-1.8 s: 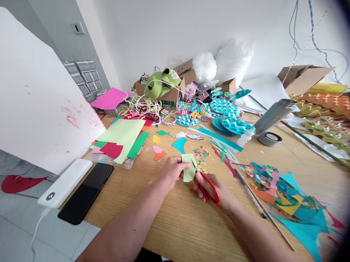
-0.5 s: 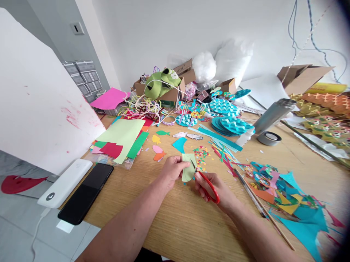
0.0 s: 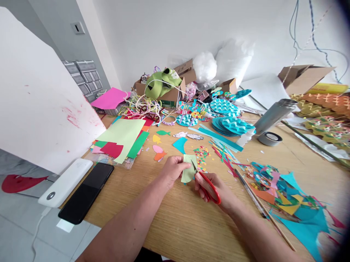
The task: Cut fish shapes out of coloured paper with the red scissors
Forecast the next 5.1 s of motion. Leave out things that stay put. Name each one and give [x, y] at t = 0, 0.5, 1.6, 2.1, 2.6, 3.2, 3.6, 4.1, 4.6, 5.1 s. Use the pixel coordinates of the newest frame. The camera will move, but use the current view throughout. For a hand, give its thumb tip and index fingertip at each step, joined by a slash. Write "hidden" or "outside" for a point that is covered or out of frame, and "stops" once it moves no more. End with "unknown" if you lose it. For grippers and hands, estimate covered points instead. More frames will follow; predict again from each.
left hand: [192, 165]/[191, 168] [192, 165]/[191, 167] [193, 165]/[190, 167] [190, 162]/[187, 167] [192, 164]/[187, 168] [191, 164]/[187, 168] [191, 163]/[188, 167] [191, 163]/[187, 168] [192, 162]/[187, 166] [189, 159]/[183, 161]

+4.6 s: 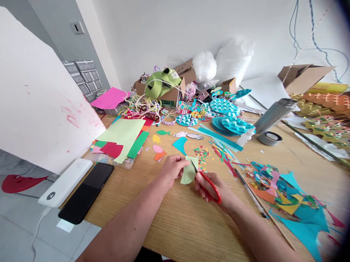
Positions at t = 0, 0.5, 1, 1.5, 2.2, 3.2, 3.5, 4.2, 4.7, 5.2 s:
small light green paper piece: [189, 170] [189, 166] [190, 160] [196, 165] [197, 168] [199, 169] stops
left hand: [191, 162]/[187, 166] [188, 159]/[183, 161] [185, 159]/[183, 157] [194, 161]/[191, 162] [193, 163]/[191, 166] [192, 163]/[191, 168] stops
right hand: [195, 173]/[196, 190] [196, 173]/[195, 191] [193, 177]/[196, 190] [189, 181]/[196, 190] stops

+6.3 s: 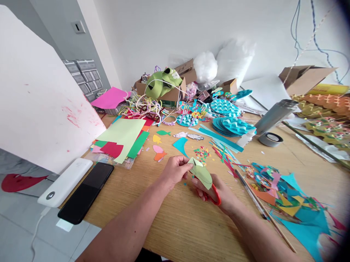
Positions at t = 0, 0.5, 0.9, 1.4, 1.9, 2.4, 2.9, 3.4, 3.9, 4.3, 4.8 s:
small light green paper piece: [201, 173] [201, 173] [201, 174] [201, 175] [201, 175] [201, 176] [201, 176] [201, 176] [200, 178] [200, 178] [196, 179]

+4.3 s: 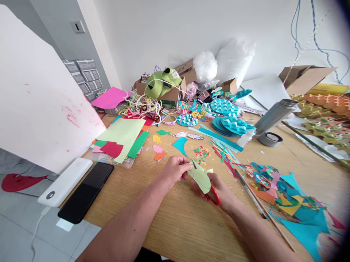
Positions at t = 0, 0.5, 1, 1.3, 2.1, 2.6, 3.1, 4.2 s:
red-handled scissors: [210, 188] [207, 183] [206, 182] stops
small light green paper piece: [200, 178] [196, 179] [194, 179] [194, 179] [191, 178] stops

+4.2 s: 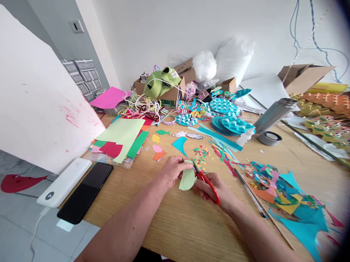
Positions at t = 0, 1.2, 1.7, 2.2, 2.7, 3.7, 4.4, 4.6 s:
small light green paper piece: [188, 177] [188, 178] [184, 176] [184, 175] [184, 176] [184, 176] [180, 176] [180, 176]
right hand: [189, 182]/[201, 194] [193, 176]/[203, 195] [194, 174]/[197, 192] [194, 174]/[198, 192] [196, 172]/[196, 190] [195, 173]/[198, 192] [195, 178]/[199, 195] [194, 179]/[198, 196]

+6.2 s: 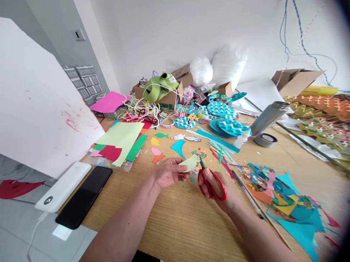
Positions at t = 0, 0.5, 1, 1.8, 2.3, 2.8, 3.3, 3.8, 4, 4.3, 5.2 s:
red-handled scissors: [209, 179] [209, 178] [209, 179] [209, 179] [207, 181] [203, 183] [200, 186] [204, 186] stops
small light green paper piece: [190, 163] [188, 160] [189, 165] [192, 166] [189, 164] [186, 162] [179, 159] [179, 159] [179, 159] [181, 160] [183, 162]
left hand: [188, 168]/[190, 168] [199, 168]/[200, 163] [204, 172]/[202, 171] [203, 170]/[203, 169] [193, 162]/[202, 170] [195, 166]/[194, 168] [189, 160]/[185, 163] [187, 160]/[185, 161] [188, 160]/[186, 162] [189, 163]/[188, 165] [191, 166]/[191, 167]
right hand: [202, 167]/[199, 186] [203, 166]/[198, 184] [200, 167]/[198, 186] [202, 167]/[197, 185] [199, 171]/[197, 186] [190, 175]/[198, 190] [193, 174]/[189, 193] [197, 173]/[193, 194] [195, 173]/[193, 195] [196, 172]/[193, 192] [194, 173]/[195, 190]

